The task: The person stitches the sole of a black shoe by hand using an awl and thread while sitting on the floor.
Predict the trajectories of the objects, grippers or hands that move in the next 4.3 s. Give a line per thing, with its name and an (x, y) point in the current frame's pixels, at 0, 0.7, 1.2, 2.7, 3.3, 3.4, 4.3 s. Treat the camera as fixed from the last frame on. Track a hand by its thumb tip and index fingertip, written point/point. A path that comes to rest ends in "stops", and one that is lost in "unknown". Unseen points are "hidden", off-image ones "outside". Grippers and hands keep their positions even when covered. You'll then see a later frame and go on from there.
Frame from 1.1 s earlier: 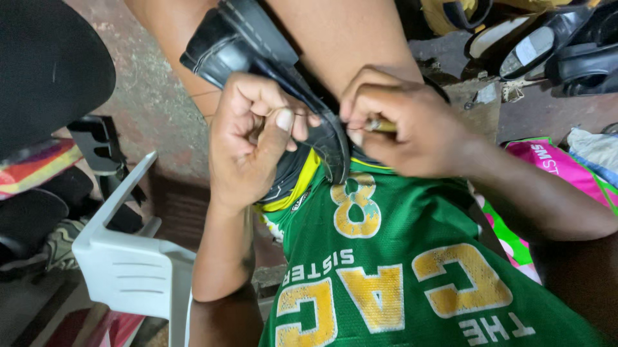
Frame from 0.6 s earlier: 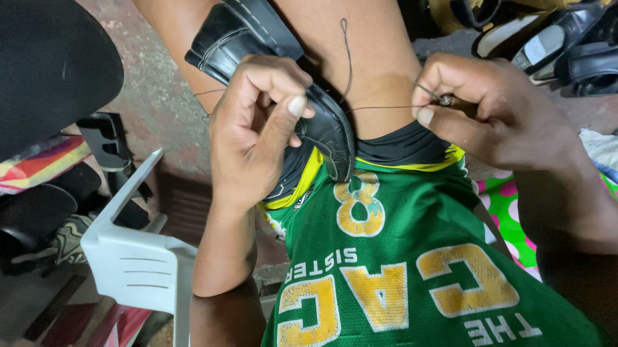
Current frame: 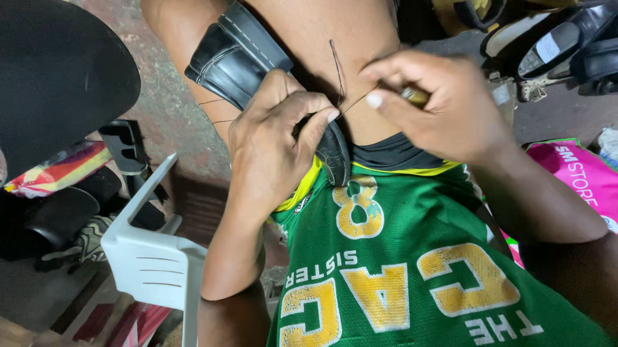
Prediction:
black leather shoe: (270, 85) (268, 85) (271, 87) (274, 94) (280, 93) (276, 93) (278, 120)
wooden-handled awl: (411, 94) (420, 108) (394, 117) (369, 104) (371, 115) (371, 117) (362, 98)
black thread: (350, 106) (358, 113) (351, 118) (214, 100) (358, 90) (337, 93) hidden
left hand: (335, 111)/(320, 101) (326, 124)/(320, 85) (375, 152)/(343, 48) (88, 107)/(88, 136) (266, 112)/(241, 121) (260, 110)/(250, 115) (279, 142)/(283, 125)
right hand: (375, 95)/(370, 77) (381, 116)/(383, 104) (354, 123)/(363, 113) (332, 128)/(342, 78) (383, 131)/(367, 50) (357, 134)/(343, 64) (324, 104)/(350, 115)

